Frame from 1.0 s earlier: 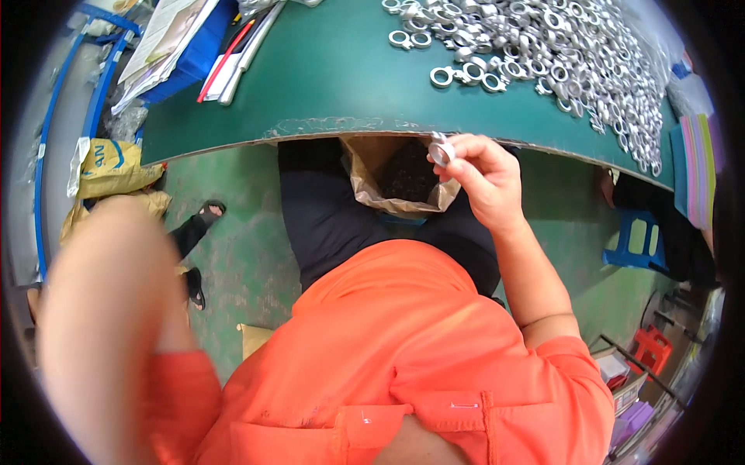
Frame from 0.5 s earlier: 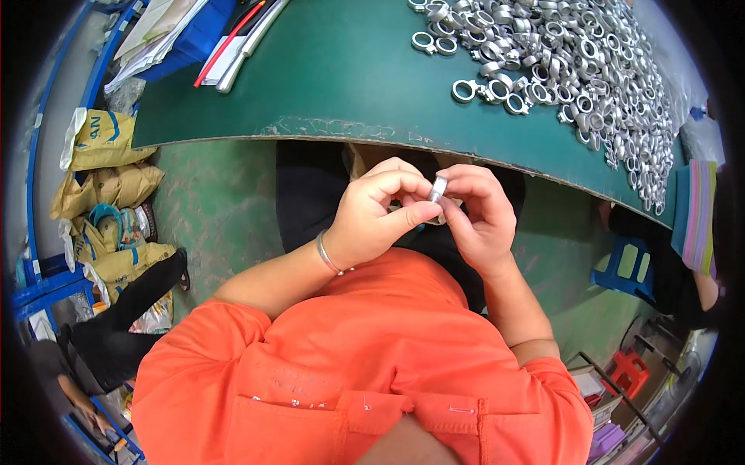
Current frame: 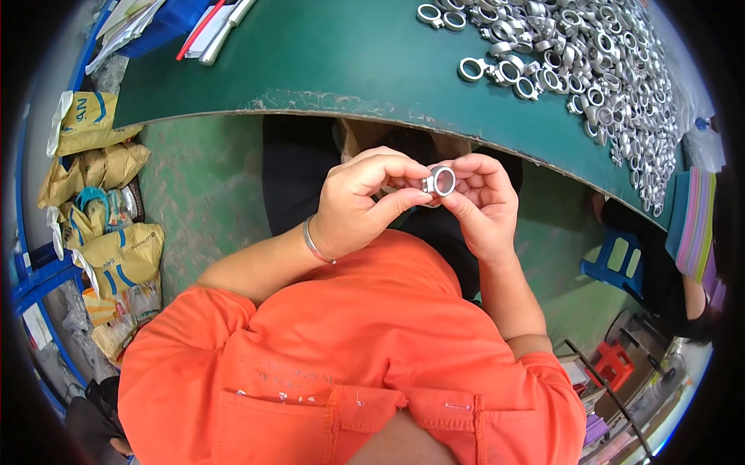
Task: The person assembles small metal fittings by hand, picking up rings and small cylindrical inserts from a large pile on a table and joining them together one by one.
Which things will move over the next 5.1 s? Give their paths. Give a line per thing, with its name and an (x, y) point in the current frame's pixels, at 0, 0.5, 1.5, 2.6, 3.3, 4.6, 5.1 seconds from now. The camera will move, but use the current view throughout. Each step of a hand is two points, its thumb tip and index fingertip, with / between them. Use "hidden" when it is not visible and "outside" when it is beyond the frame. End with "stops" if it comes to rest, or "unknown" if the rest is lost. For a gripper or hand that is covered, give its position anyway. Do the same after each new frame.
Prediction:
silver metal ring fitting: (471, 70) (471, 70) (441, 171) hidden hidden hidden hidden
silver metal ring fitting: (509, 71) (509, 71) (509, 71) (447, 148) (439, 171) hidden hidden
bunch of silver ring fittings: hidden hidden hidden hidden hidden (494, 87) (476, 73)
left hand: (425, 193)/(425, 174) (416, 190)/(423, 172) (429, 190)/(430, 181) (426, 167)/(429, 148) (420, 172)/(432, 158) (485, 139)/(458, 27) (481, 124)/(467, 57)
right hand: (448, 193)/(453, 159) (442, 187)/(444, 164) (463, 164)/(458, 155) (442, 159)/(462, 143) (453, 162)/(441, 148) (531, 82)/(541, 75) (529, 113)/(535, 110)

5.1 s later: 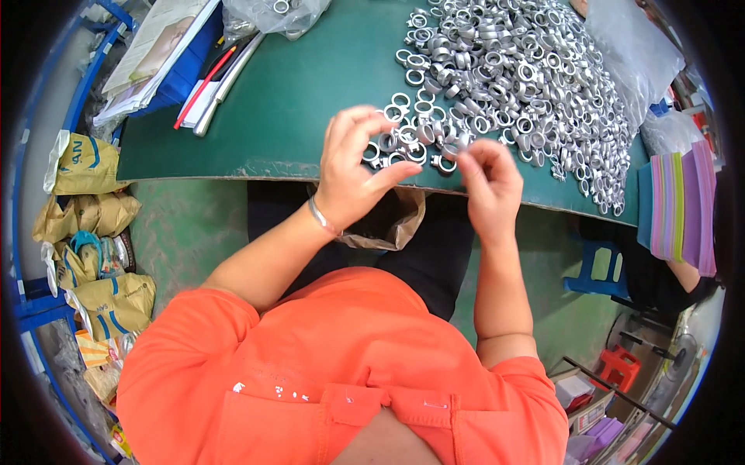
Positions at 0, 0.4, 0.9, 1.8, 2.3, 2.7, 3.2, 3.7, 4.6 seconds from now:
silver metal ring fitting: (454, 146) (413, 201) (381, 218) hidden hidden hidden hidden hidden hidden
silver metal ring fitting: hidden (398, 164) (398, 164) (372, 211) hidden hidden hidden hidden hidden
silver metal ring fitting: (370, 152) (370, 152) (370, 152) (370, 152) (372, 166) (365, 196) (363, 202) hidden hidden
silver metal ring fitting: hidden hidden hidden hidden hidden (414, 153) (414, 153) (419, 156) (381, 198)
left hand: (416, 174)/(398, 121) (403, 221)/(406, 210) (362, 224)/(362, 215) (367, 227)/(369, 219) (350, 202)/(354, 192) (365, 219)/(363, 211) (351, 218)/(353, 210) (365, 207)/(368, 196) (368, 210)/(370, 202)
right hand: (458, 156)/(463, 152) (415, 224)/(429, 201) (393, 227)/(397, 213) (380, 231)/(385, 221) (373, 183)/(380, 174) (382, 208)/(386, 188) (375, 218)/(379, 204) (423, 146)/(436, 132) (386, 211)/(387, 196)

